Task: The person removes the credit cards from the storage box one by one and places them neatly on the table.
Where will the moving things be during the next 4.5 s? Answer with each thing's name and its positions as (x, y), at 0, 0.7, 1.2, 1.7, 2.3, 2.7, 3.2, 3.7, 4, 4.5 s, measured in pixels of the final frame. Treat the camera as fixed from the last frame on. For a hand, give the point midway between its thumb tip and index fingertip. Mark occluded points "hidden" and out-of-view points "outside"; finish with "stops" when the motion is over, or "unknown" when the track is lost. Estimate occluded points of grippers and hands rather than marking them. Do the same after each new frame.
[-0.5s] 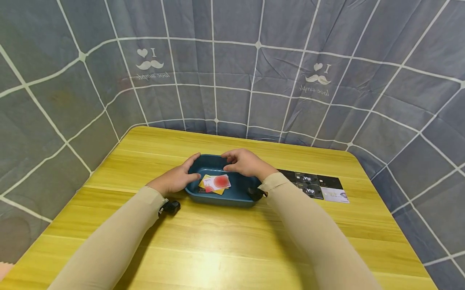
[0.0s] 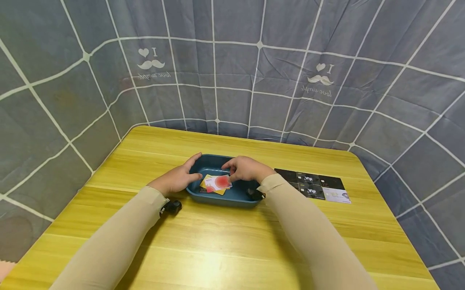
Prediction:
right hand: (222, 175) (225, 183) (223, 185) (223, 184) (223, 183) (223, 184) (223, 184) (223, 182) (223, 182) (224, 176)

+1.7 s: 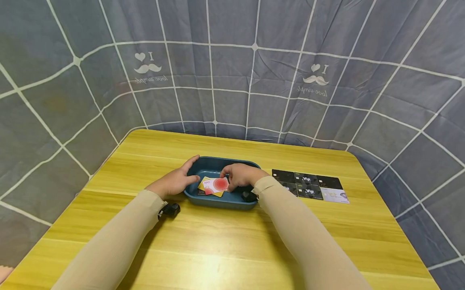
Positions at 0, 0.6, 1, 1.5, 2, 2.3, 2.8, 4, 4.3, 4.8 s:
white card with red circles: (216, 185) (216, 185) (215, 185) (216, 185) (216, 184) (215, 183) (216, 178) (275, 175) (284, 190) (286, 202)
right hand: (221, 186) (221, 185) (221, 185) (221, 185) (221, 184) (221, 183) (222, 178) (281, 178) (290, 192) (291, 204)

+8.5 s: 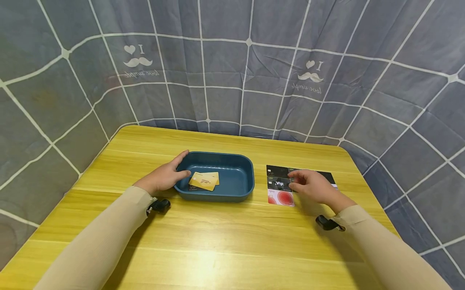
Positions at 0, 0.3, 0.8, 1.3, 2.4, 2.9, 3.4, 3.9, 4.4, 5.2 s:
right hand: (287, 182) (277, 168) (254, 155) (231, 148) (207, 174) (210, 183) (210, 187) stops

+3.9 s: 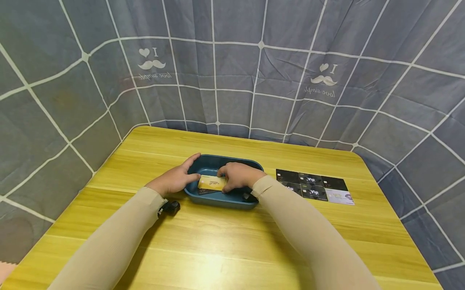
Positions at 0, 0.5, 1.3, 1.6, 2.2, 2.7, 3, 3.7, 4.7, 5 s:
gold card: (212, 183) (212, 183) (212, 185) (212, 185) (213, 181) (214, 178) (215, 177) (219, 172) (247, 166) (265, 167)
right hand: (217, 185) (217, 185) (219, 186) (219, 185) (219, 182) (220, 177) (222, 175) (226, 170) (255, 166) (273, 168)

